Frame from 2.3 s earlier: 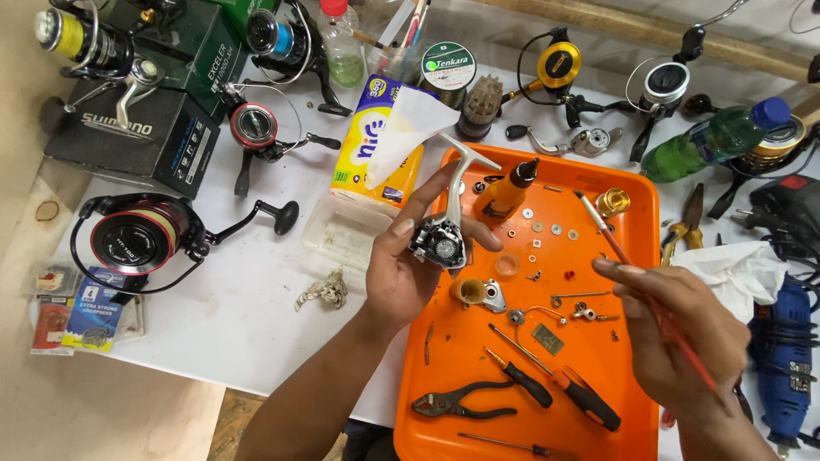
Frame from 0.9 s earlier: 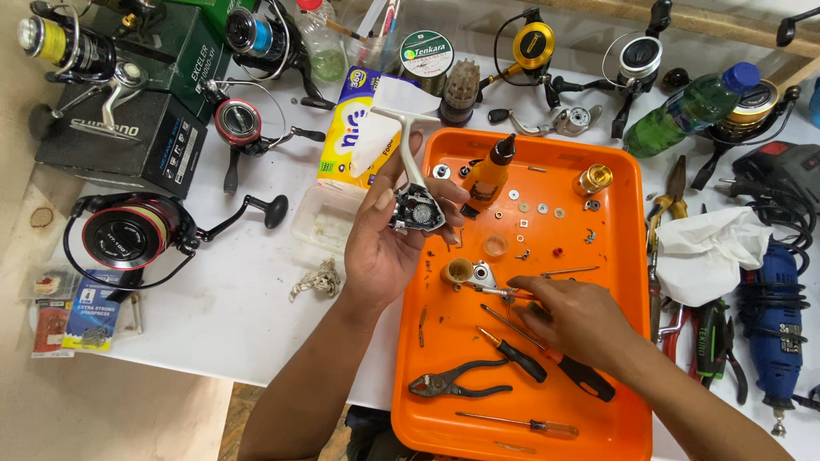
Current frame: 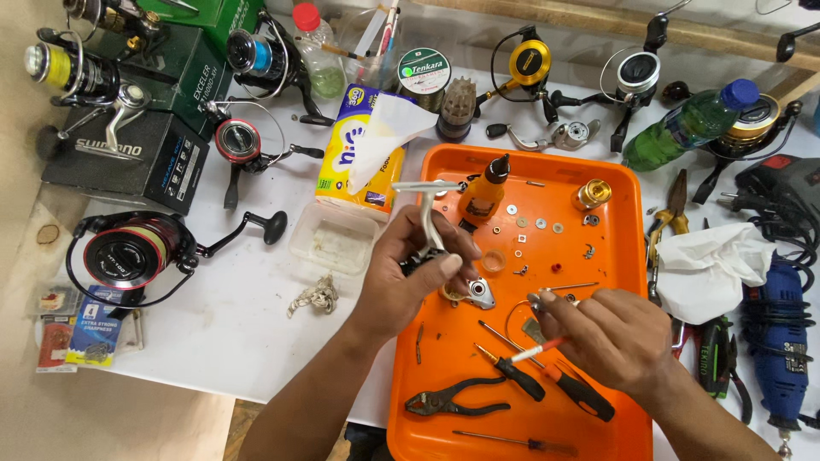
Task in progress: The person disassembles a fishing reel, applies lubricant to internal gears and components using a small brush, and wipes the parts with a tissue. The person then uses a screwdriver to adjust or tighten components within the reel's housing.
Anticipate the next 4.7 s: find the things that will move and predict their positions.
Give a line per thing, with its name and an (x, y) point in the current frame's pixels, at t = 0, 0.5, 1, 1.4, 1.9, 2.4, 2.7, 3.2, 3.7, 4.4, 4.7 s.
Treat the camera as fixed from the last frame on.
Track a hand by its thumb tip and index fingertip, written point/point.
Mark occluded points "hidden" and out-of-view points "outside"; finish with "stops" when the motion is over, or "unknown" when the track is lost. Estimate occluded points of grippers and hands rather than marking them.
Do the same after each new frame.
silver fishing reel body: (429, 246) (471, 290) (474, 288) (467, 282) (463, 270) (476, 282) (473, 283) (475, 282) (473, 282) (464, 272) (447, 266)
thin red-handled brush: (553, 343) (534, 358) (510, 338) (509, 334) (596, 319) (566, 303) (568, 315) (554, 331) (563, 338) (625, 269) (630, 298)
small round metal gear: (536, 305) (520, 301) (506, 294) (502, 289) (510, 297) (517, 323) (526, 300) (521, 311) (517, 305) (507, 297) (492, 283)
left hand: (456, 259)/(446, 239) (518, 321)/(499, 284) (511, 300)/(497, 276) (509, 301)/(495, 273) (496, 304)/(481, 267) (504, 324)/(498, 278) (512, 319)/(492, 280) (511, 319)/(500, 273) (514, 316)/(495, 273) (502, 301)/(483, 265) (490, 289)/(466, 253)
right hand: (542, 312)/(544, 296) (528, 314)/(531, 296) (523, 302)/(516, 286) (518, 299)/(513, 283) (538, 321)/(547, 295) (525, 339)/(520, 310) (528, 315)/(540, 290) (523, 327)/(527, 297) (536, 318)/(535, 312) (608, 262)/(600, 229) (643, 292)/(613, 279)

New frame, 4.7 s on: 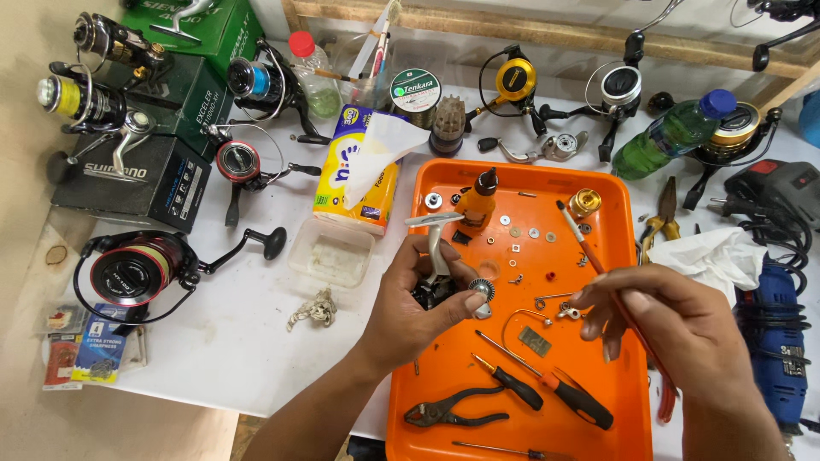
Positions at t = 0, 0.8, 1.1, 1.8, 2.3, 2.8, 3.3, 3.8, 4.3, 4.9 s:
silver fishing reel body: (437, 275) (416, 264) (418, 264) (419, 270) (415, 265) (412, 264) (417, 267) (419, 268) (427, 271) (430, 273)
thin red-handled brush: (618, 302) (519, 360) (519, 363) (513, 360) (508, 359) (506, 354) (517, 360) (525, 360) (632, 307) (619, 259)
small round metal gear: (480, 291) (461, 263) (461, 260) (464, 262) (460, 258) (457, 257) (462, 261) (464, 267) (472, 272) (477, 276)
left hand: (478, 296)/(455, 263) (458, 271)/(430, 250) (458, 269)/(429, 250) (465, 277)/(431, 253) (455, 267)/(429, 249) (452, 265)/(425, 250) (460, 276)/(430, 253) (462, 280)/(437, 254) (465, 287)/(443, 255) (471, 290)/(448, 256)
right hand: (630, 297)/(600, 284) (509, 379)/(498, 342) (496, 364)/(491, 336) (495, 362)/(493, 332) (490, 362)/(490, 335) (487, 356)/(485, 327) (494, 357)/(493, 331) (520, 354)/(504, 332) (632, 310)/(584, 295) (631, 248)/(585, 257)

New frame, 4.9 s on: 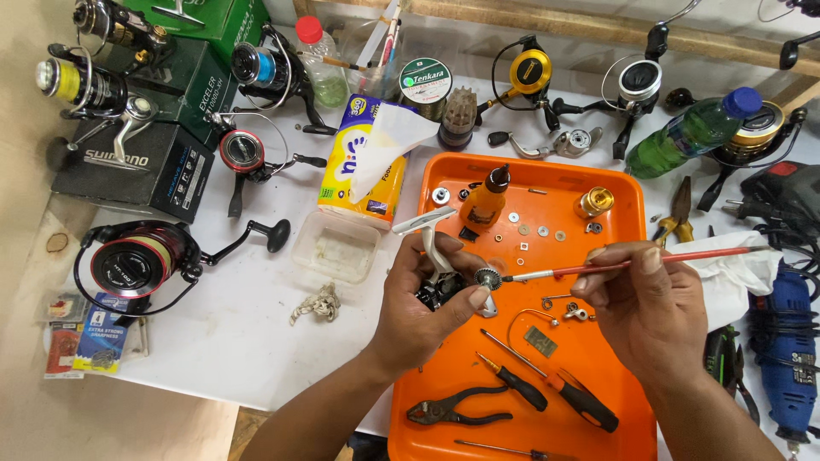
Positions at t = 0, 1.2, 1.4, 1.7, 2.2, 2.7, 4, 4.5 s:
silver fishing reel body: (438, 273) (405, 249) (403, 244) (404, 245) (408, 248) (425, 256) stops
thin red-handled brush: (634, 264) (514, 305) (502, 311) (501, 312) (603, 297) (609, 248) (622, 268) (616, 268)
small round metal gear: (487, 278) (449, 242) (446, 239) (446, 241) (453, 246) (471, 262) stops
left hand: (481, 293)/(457, 256) (445, 253)/(417, 229) (442, 250)/(414, 226) (442, 250)/(416, 227) (445, 253)/(422, 228) (461, 268)/(445, 238) stops
right hand: (648, 253)/(598, 260) (482, 304)/(482, 300) (470, 305)/(472, 302) (468, 307)/(471, 306) (569, 293)/(547, 289) (615, 236)/(585, 246) (615, 262)/(586, 262) (607, 265)/(576, 262)

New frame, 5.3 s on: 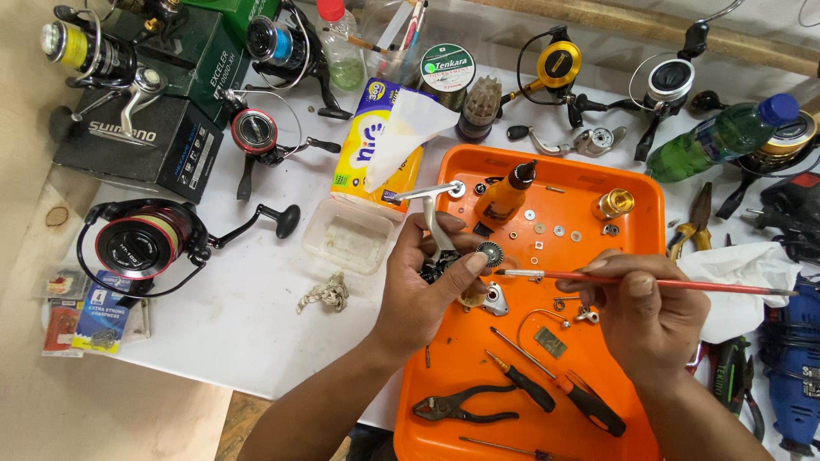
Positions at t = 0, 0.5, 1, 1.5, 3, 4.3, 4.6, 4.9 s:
thin red-handled brush: (641, 282) (645, 274) (644, 289) (652, 301) (655, 289) (645, 319) (620, 347) (580, 361)
left hand: (477, 259)/(460, 234) (479, 263)/(464, 232) (472, 255)/(463, 230) (477, 266)/(468, 229) (485, 275)/(467, 235) (487, 268)/(461, 235) stops
right hand: (636, 274)/(597, 275) (641, 269)/(608, 265) (631, 286)/(587, 276) (644, 297)/(600, 278) (648, 282)/(612, 270) (629, 306)/(599, 293) (606, 333)/(586, 305) (561, 355)/(557, 326)

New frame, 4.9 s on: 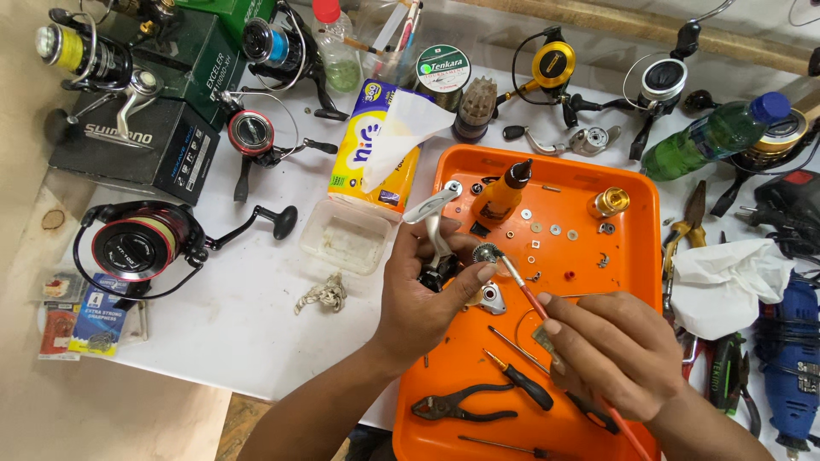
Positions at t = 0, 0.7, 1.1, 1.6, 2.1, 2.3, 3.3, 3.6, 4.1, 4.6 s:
silver fishing reel body: (439, 255) (439, 254) (441, 253) (424, 245) (422, 244) (421, 243) (434, 247) stops
thin red-handled brush: (577, 359) (642, 307) (638, 260) (540, 311) (510, 275) (535, 271) (637, 247) (632, 259) (626, 272) (626, 267)
small round metal gear: (486, 256) (486, 256) (488, 255) (466, 236) (465, 235) (466, 235) (477, 245) stops
left hand: (487, 268)/(456, 234) (482, 267)/(458, 235) (481, 268)/(459, 235) (463, 249)/(439, 221) (459, 246)/(432, 216) (459, 247)/(432, 215) (469, 251)/(452, 226) stops
right hand: (558, 352)/(554, 324) (630, 295)/(601, 285) (632, 252)/(610, 256) (504, 305)/(514, 306) (485, 275)/(489, 279) (504, 269)/(500, 276) (631, 239)/(609, 240) (617, 251)/(594, 249) (613, 266)/(590, 264) (618, 263)/(592, 259)

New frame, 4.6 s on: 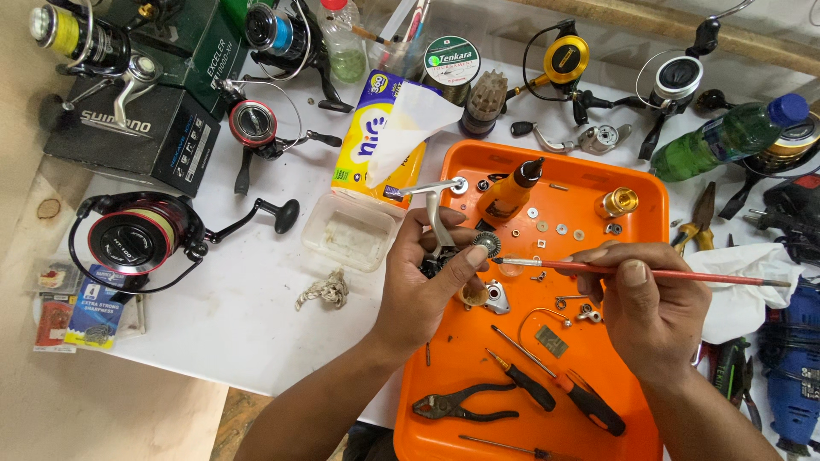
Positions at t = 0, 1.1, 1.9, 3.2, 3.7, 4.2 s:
thin red-handled brush: (638, 271) (646, 266) (644, 274) (650, 288) (646, 292) (652, 265)
left hand: (477, 252)/(460, 227) (478, 253)/(461, 227) (476, 253)/(465, 225) (481, 268)/(485, 227) (481, 261)/(479, 223) (482, 263)/(477, 224)
right hand: (631, 267)/(603, 262) (648, 260)/(618, 253) (636, 269)/(607, 262) (640, 284)/(611, 271) (637, 288)/(608, 275) (647, 258)/(617, 257)

